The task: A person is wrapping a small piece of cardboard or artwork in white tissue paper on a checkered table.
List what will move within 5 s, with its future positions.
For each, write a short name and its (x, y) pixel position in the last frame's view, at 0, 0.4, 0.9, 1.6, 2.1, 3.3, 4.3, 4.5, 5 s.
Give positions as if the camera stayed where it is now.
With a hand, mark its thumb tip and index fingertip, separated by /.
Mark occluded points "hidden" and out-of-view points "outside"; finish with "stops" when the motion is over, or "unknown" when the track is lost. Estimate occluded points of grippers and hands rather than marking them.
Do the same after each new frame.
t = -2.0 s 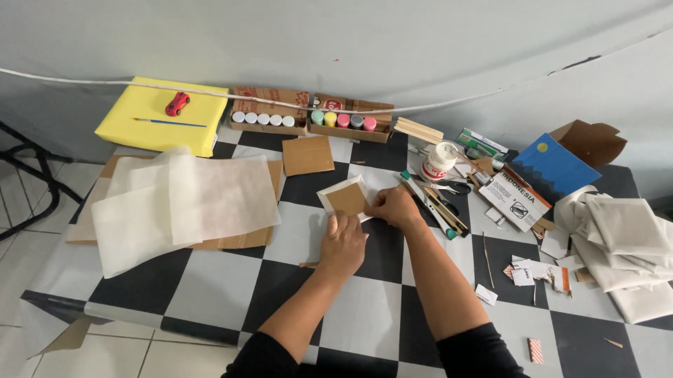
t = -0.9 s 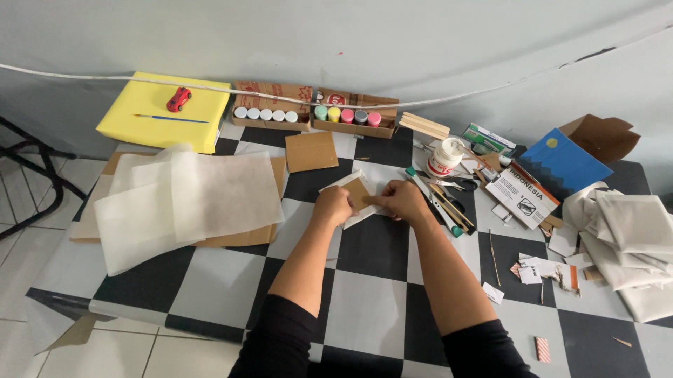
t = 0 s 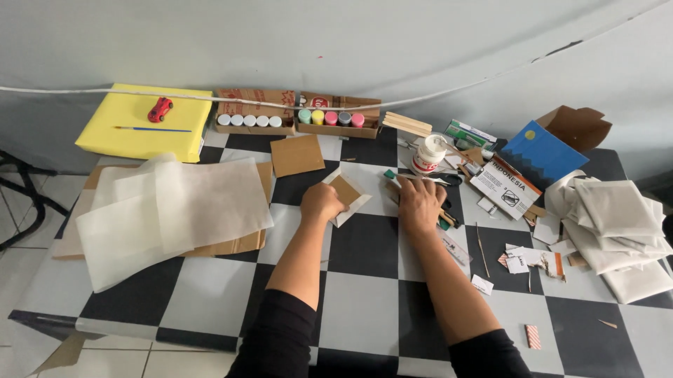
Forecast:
green and white utility knife: (416, 200) (405, 206) (386, 223) (388, 223) (389, 223) (446, 208) stops
left hand: (341, 210)/(338, 202) (337, 205)/(335, 200) (334, 202)/(336, 203) (355, 196)/(331, 199) (355, 194)/(329, 193) (325, 174)/(316, 172) (318, 185)/(317, 185) stops
right hand: (400, 189)/(398, 180) (382, 195)/(378, 186) (365, 212)/(360, 201) (364, 210)/(360, 201) (362, 210)/(357, 202) (371, 211)/(369, 194) (370, 208)/(369, 190) (365, 190)/(374, 177) (357, 184)/(359, 181)

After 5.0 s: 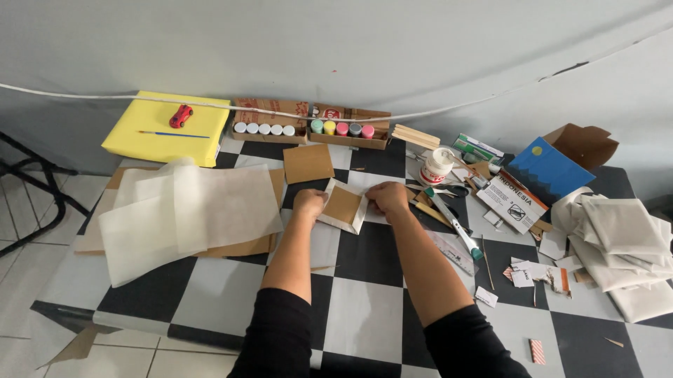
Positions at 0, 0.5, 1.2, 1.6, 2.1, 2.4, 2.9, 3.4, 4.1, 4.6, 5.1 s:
small tissue-wrapped cardboard square: (342, 206) (343, 204) (342, 219) (344, 222) (342, 219) (337, 213) (337, 214) (339, 214) (350, 215) stops
clear plastic ruler: (446, 247) (446, 247) (446, 247) (446, 247) (446, 247) (446, 247) (446, 247) (436, 245) (430, 241) (420, 241) (419, 239)
left hand: (328, 198)/(325, 196) (329, 197)/(326, 197) (326, 191)/(330, 183) (367, 239)/(355, 206) (365, 233)/(356, 207) (362, 223)/(346, 200) (361, 225)/(347, 199) (358, 217)/(340, 191) (367, 228)/(351, 198) (370, 228)/(359, 204) (368, 229)/(359, 202)
right hand: (367, 195)/(370, 192) (364, 195)/(373, 187) (371, 229)/(367, 229) (384, 223)/(367, 217) (379, 225)/(371, 219) (403, 221)/(405, 214) (401, 219)/(399, 214) (400, 227)/(402, 213) (391, 214)/(390, 208) (378, 223)/(377, 218) (375, 220)/(372, 215)

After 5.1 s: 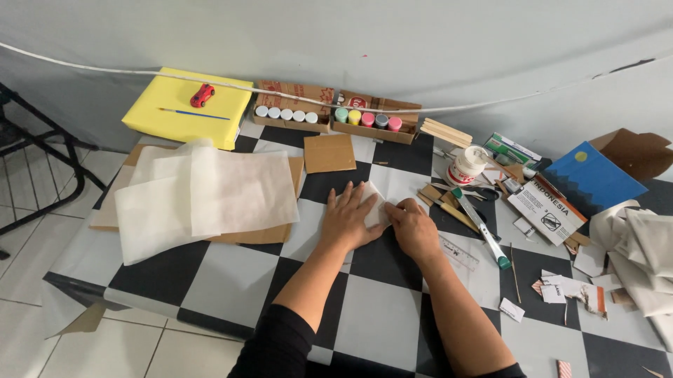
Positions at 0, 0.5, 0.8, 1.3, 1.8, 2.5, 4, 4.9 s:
clear plastic ruler: (442, 243) (440, 243) (440, 242) (439, 240) (443, 222) (433, 223) (429, 243) (429, 241)

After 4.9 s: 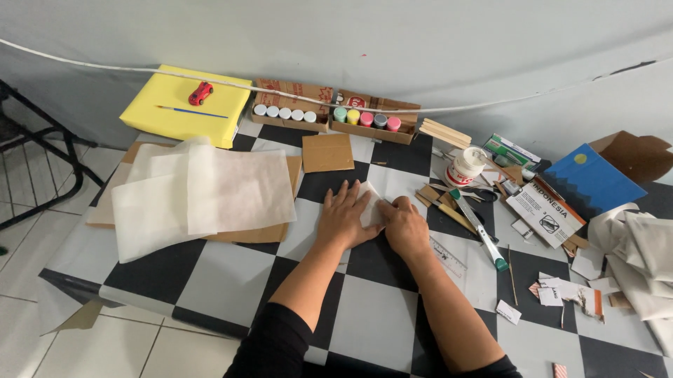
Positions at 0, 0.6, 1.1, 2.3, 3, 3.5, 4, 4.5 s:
clear plastic ruler: (426, 242) (429, 244) (428, 244) (446, 240) (446, 241) (456, 235) (449, 233) (444, 231)
left hand: (379, 228)/(369, 193) (380, 228)/(369, 194) (355, 230)/(345, 197) (357, 226)/(342, 196) (355, 225)/(345, 218) (346, 214)/(323, 197) (353, 206)/(318, 178) (327, 207)/(317, 185)
right hand: (391, 216)/(381, 208) (391, 221)/(381, 212) (377, 230)/(367, 222) (399, 218)/(392, 207) (399, 217)/(394, 206) (405, 205)/(403, 197) (383, 212)/(387, 203) (401, 199)/(402, 187)

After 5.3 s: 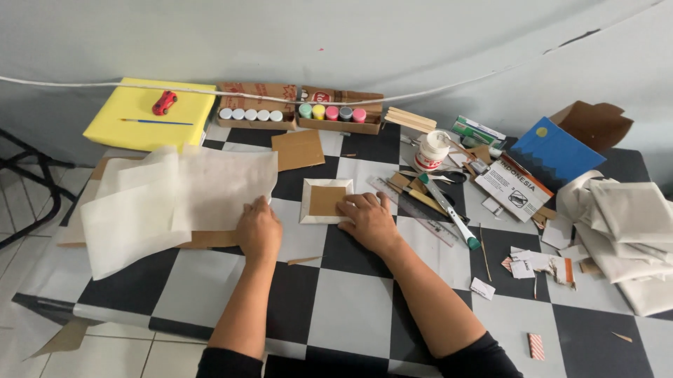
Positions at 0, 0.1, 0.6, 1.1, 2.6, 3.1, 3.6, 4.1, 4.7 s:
small tissue-wrapped cardboard square: (327, 201) (329, 197) (402, 144) (319, 199) (331, 206) stops
small white tissue sheet: (224, 189) (237, 187) (312, 195) (312, 194) (328, 209) stops
left hand: (267, 210)/(261, 200) (272, 211)/(269, 201) (348, 215)/(345, 200) (306, 212)/(288, 196) (332, 229)/(324, 201) (334, 230)/(322, 199) (333, 231)/(322, 199) (330, 225)/(316, 199) (241, 205)/(214, 196)
right hand: (340, 228)/(341, 207) (344, 219)/(343, 208) (421, 174)/(416, 167) (352, 212)/(350, 198) (372, 219)/(363, 197) (380, 209)/(377, 190) (352, 216)/(357, 201) (352, 217)/(355, 201) (338, 222)/(352, 194)

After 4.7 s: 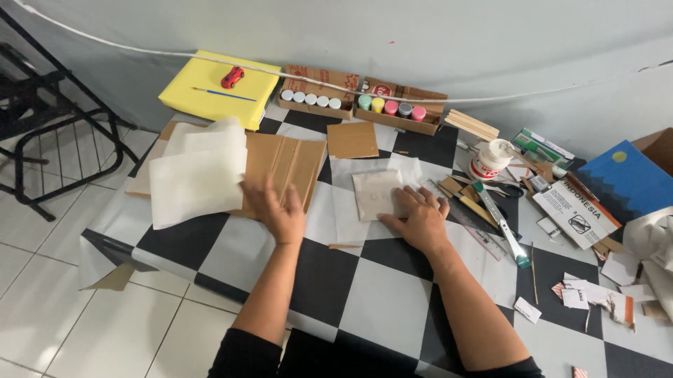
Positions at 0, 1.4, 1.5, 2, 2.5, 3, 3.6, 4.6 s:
long folded white tissue paper: (199, 173) (205, 166) (230, 162) (302, 167) (305, 164) (299, 169) (257, 155) (297, 170)
left hand: (291, 184)/(269, 170) (209, 186)/(191, 173) (263, 179)/(266, 165) (267, 190)/(247, 181) (265, 163)/(240, 165) (260, 184)/(245, 164) (252, 177)/(246, 179) (273, 179)/(269, 167)
right hand: (381, 217)/(398, 192) (394, 211)/(397, 198) (394, 211)/(397, 198) (393, 211)/(396, 198) (389, 212)/(393, 197) (390, 214)/(394, 200) (389, 206)/(391, 193) (385, 229)/(392, 197)

